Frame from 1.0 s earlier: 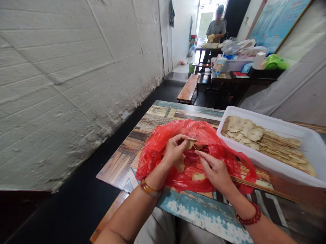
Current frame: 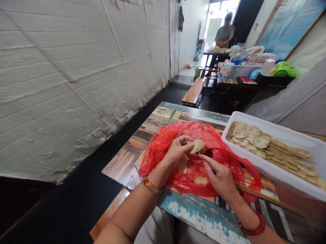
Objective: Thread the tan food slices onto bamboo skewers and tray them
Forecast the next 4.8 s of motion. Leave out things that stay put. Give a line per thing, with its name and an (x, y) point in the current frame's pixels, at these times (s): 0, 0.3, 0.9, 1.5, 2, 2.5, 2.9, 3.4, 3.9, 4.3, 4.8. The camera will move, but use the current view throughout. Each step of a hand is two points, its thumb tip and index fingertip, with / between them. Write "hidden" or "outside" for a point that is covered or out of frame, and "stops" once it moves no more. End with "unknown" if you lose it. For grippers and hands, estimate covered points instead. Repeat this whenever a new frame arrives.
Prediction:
left hand: (196, 145)/(194, 142) (195, 145)/(193, 140) (195, 146)/(193, 140) (197, 148)/(195, 141) (196, 146)/(197, 150) (194, 145)/(194, 147) (192, 144)/(192, 148) (195, 145)/(194, 151) (195, 146)/(196, 151) (196, 146)/(198, 148) (197, 147)/(198, 152)
right hand: (205, 163)/(199, 155) (205, 164)/(198, 156) (204, 165)/(197, 157) (204, 164)/(198, 157) (204, 164)/(199, 156) (204, 164)/(198, 155) (204, 165)/(198, 154) (204, 164)/(198, 155) (204, 165)/(199, 156) (204, 164)/(199, 157) (204, 163)/(200, 162)

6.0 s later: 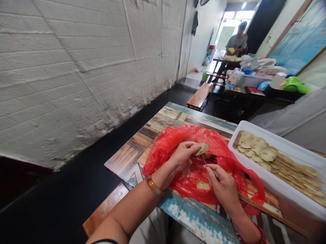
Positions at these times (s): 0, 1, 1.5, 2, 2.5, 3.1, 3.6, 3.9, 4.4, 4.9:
bamboo skewer: (205, 161) (207, 162) (207, 162) (208, 164) (217, 162) (216, 160) (219, 171) (211, 173) (208, 173) (209, 171)
large oval tan food slice: (202, 148) (207, 152) (206, 151) (208, 155) (213, 154) (215, 153) (215, 164) (208, 167) stops
round tan food slice: hidden hidden hidden hidden hidden (195, 164) (199, 150) (201, 148) (196, 146) (197, 146)
left hand: (202, 146)/(202, 150) (206, 150)/(206, 155) (207, 151)/(205, 156) (208, 153)/(208, 159) (189, 147)/(189, 148) (193, 162)/(192, 161) (199, 151)/(194, 146) (199, 148)/(194, 146) (196, 147)/(192, 145) (196, 147)/(192, 146)
right hand: (208, 169)/(204, 169) (209, 169)/(205, 170) (209, 167)/(206, 170) (210, 166)/(205, 170) (218, 166)/(212, 166) (220, 166)/(212, 167) (223, 177)/(216, 176) (217, 182)/(211, 179) (214, 182)/(208, 179) (213, 181)/(208, 178)

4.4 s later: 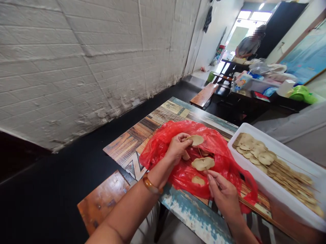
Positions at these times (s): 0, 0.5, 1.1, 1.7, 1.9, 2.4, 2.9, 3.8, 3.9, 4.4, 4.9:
left hand: (196, 141)/(192, 139) (196, 141)/(192, 140) (195, 141)/(191, 140) (194, 145)/(194, 143) (195, 144)/(193, 143) (195, 144)/(194, 143) (199, 145)/(195, 144) (198, 144)/(197, 144) (197, 144)/(197, 145) (195, 144)/(192, 149) (195, 144)/(192, 147)

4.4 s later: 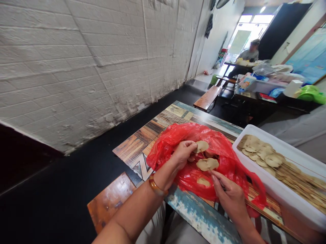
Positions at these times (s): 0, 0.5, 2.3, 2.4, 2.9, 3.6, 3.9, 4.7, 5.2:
large oval tan food slice: (208, 164) (207, 164) (208, 163) (208, 163) (205, 163) (204, 159) stops
left hand: (199, 145)/(196, 150) (199, 145)/(196, 148) (204, 148)/(204, 152) (205, 148)/(204, 152) (204, 146)/(204, 150) (202, 145)/(202, 149) (204, 146)/(203, 150) (205, 149)/(202, 150) (204, 146)/(206, 149)

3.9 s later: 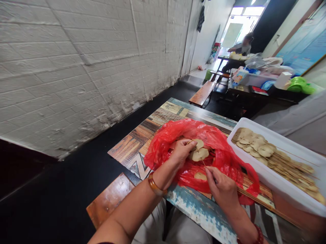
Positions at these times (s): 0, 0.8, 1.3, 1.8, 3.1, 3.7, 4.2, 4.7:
bamboo skewer: (204, 163) (203, 163) (204, 162) (205, 162) (218, 160) stops
large oval tan food slice: (200, 155) (200, 154) (200, 153) (202, 154) (213, 151) stops
round tan food slice: (198, 144) (196, 144) (197, 145) (199, 146) (209, 141) stops
left hand: (199, 142)/(199, 146) (201, 145)/(198, 146) (199, 142)/(201, 144) (201, 145)/(202, 147) (187, 145)/(189, 144) unknown
right hand: (209, 172)/(205, 171) (208, 171)/(205, 169) (208, 171)/(205, 168) (208, 170)/(207, 170) (222, 170)/(216, 168) (222, 169)/(215, 168) (223, 167)/(215, 167) (221, 169)/(214, 168)

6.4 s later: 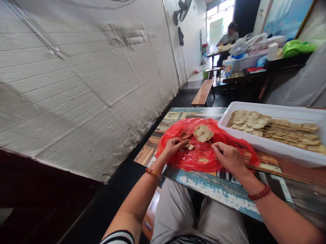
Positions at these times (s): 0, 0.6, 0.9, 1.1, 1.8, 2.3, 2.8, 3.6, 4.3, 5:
bamboo skewer: (210, 142) (217, 136) (218, 134) (215, 136) (205, 145) stops
large oval tan food slice: (205, 136) (212, 129) (213, 127) (210, 129) (201, 141) stops
round tan food slice: (201, 131) (209, 122) (210, 121) (208, 123) (197, 135) stops
small tan food slice: (185, 144) (195, 131) (198, 131) (194, 130) (187, 126) (188, 127) (187, 126) (191, 128) stops
left hand: (185, 143)/(184, 144) (194, 131)/(193, 131) (197, 130)/(197, 130) (194, 129)/(192, 129) (186, 126)/(190, 125) (188, 127)/(191, 127) (187, 126)/(190, 126) (190, 129)/(193, 129) (191, 129)/(194, 128) (188, 128)/(191, 129)
right hand: (214, 147)/(212, 149) (219, 140)/(216, 143) (219, 139)/(217, 142) (217, 140)/(215, 143) (208, 150)/(208, 152) stops

